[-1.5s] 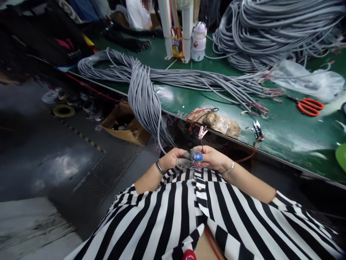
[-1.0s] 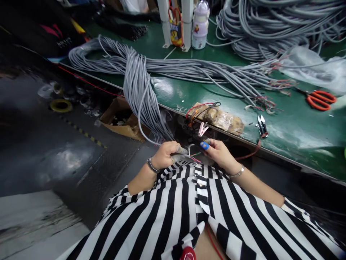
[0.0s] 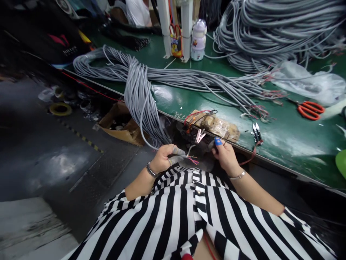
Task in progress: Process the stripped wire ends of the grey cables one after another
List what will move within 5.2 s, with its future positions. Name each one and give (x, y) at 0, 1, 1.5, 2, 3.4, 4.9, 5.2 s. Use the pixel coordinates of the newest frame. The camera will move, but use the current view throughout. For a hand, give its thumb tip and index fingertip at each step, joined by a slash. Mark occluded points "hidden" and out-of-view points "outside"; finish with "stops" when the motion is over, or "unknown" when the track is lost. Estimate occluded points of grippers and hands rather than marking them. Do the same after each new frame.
grey cable with stripped end: hidden hidden hidden hidden (220, 79) (167, 150) (171, 148)
left hand: (184, 159)/(184, 156) (193, 145)/(192, 144) (190, 156)/(189, 154) (182, 158)/(183, 157) (216, 82)/(207, 84) (192, 166)/(187, 168) (196, 165)/(194, 164)
right hand: (215, 138)/(212, 148) (205, 127)/(201, 138) (211, 130)/(201, 141) (214, 139)/(210, 142) (235, 121)/(230, 128) (196, 158)/(199, 157) (206, 162)/(200, 162)

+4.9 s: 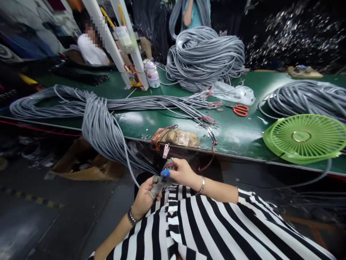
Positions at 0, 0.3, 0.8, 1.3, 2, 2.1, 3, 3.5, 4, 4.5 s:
grey cable with stripped end: (133, 176) (136, 172) (131, 178) (112, 183) (115, 180) (116, 179) (115, 174) (115, 174) (115, 174) (112, 176)
left hand: (162, 183)/(160, 188) (166, 180)/(166, 180) (162, 182)/(167, 183) (160, 189)/(163, 186) (159, 190)/(162, 187) (157, 187)/(159, 184) (161, 164)/(162, 162) (163, 165)/(164, 163) (161, 170)/(162, 169) (157, 176)/(158, 173)
right hand: (161, 174)/(167, 172) (170, 174)/(168, 177) (169, 173)/(171, 173) (170, 166)/(177, 171) (168, 164)/(176, 169) (175, 155)/(181, 162) (167, 143)/(168, 154) (165, 144)/(167, 154) (172, 145)/(169, 155) (171, 147)/(169, 159)

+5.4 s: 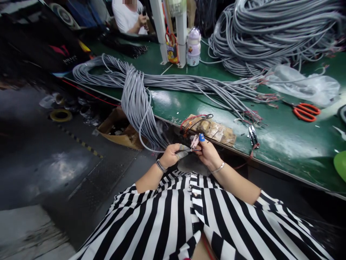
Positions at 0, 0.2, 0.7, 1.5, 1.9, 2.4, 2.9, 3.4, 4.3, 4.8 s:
grey cable with stripped end: (147, 148) (147, 147) (169, 161) hidden hidden hidden hidden hidden hidden hidden
grey cable with stripped end: hidden hidden hidden (203, 102) (201, 86) (165, 141) (155, 157) (153, 154) (162, 148) (161, 149)
left hand: (189, 153)/(189, 151) (188, 156)/(189, 154) (177, 147)/(179, 144) (200, 108)/(193, 104) (197, 91)/(189, 94) (195, 163)/(192, 170) (184, 171)/(186, 174) (182, 162)/(181, 159) (177, 166)/(177, 167) (169, 170)/(171, 170)
right hand: (199, 134)/(197, 143) (203, 135)/(196, 144) (223, 133)/(217, 133) (220, 132)/(215, 135) (223, 130)/(217, 130) (219, 139)/(215, 136) (183, 161)/(184, 159) (193, 159)/(196, 163) (199, 155)/(200, 155) (183, 167)/(175, 166)

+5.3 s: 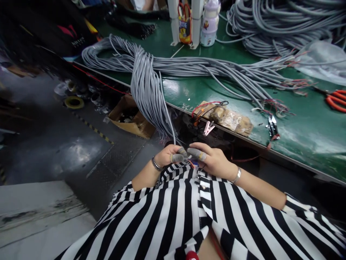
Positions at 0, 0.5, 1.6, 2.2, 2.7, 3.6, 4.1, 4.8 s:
grey cable with stripped end: (174, 136) (172, 135) (172, 127) (175, 128) (177, 131) (173, 127) (175, 129) (171, 138)
left hand: (184, 159)/(184, 160) (182, 158)/(183, 158) (202, 136)/(198, 137) (204, 138)/(199, 140) (200, 151)/(197, 151) (200, 137)/(198, 137) (201, 143)/(198, 143) (198, 155)/(196, 155)
right hand: (199, 160)/(189, 152) (212, 151)/(212, 159) (214, 124)/(208, 133) (216, 118)/(212, 131) (218, 124)/(209, 135) (213, 122)/(209, 132) (216, 123)/(208, 134) (198, 149)/(204, 154)

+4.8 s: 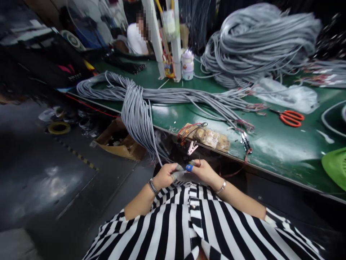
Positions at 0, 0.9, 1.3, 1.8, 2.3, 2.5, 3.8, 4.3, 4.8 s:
grey cable with stripped end: (159, 159) (168, 169) (168, 169) hidden hidden hidden hidden hidden hidden
grey cable with stripped end: hidden (200, 107) (211, 107) (162, 138) (157, 154) (157, 158) (157, 150) (148, 148) (148, 146)
left hand: (185, 174)/(184, 174) (197, 115)/(201, 108) (213, 107)/(205, 109) (188, 165)/(184, 171) (182, 170)/(180, 175) (182, 173)/(182, 177) (186, 174)/(179, 181) (178, 158)/(179, 155) (182, 156)/(184, 154)
right hand: (185, 168)/(191, 172) (225, 134)/(223, 139) (224, 134)/(224, 141) (225, 135)/(222, 136) (218, 145)/(215, 143) (193, 170)/(190, 160) (196, 174)/(190, 171) (201, 152)/(195, 160) (194, 142)/(192, 150)

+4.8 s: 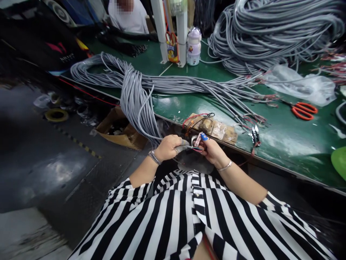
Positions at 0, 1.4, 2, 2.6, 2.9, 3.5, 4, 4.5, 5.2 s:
grey cable with stripped end: (151, 136) (155, 142) (171, 158) hidden hidden hidden hidden hidden hidden
grey cable with stripped end: hidden hidden hidden hidden (201, 87) (181, 118) (157, 140) (157, 142) (157, 144)
left hand: (187, 148)/(188, 145) (185, 160)/(185, 159) (180, 148)/(182, 146) (202, 90)/(209, 83) (203, 89)/(201, 88) (204, 169)/(203, 162) (182, 157)/(181, 163) (179, 158)/(177, 163) (184, 159)/(175, 164)
right hand: (201, 134)/(198, 142) (208, 135)/(201, 143) (228, 132)/(221, 134) (230, 130)/(223, 129) (229, 130)/(222, 130) (226, 134)/(220, 131) (222, 135)/(218, 133) (221, 134)/(218, 133) (201, 158)/(208, 163)

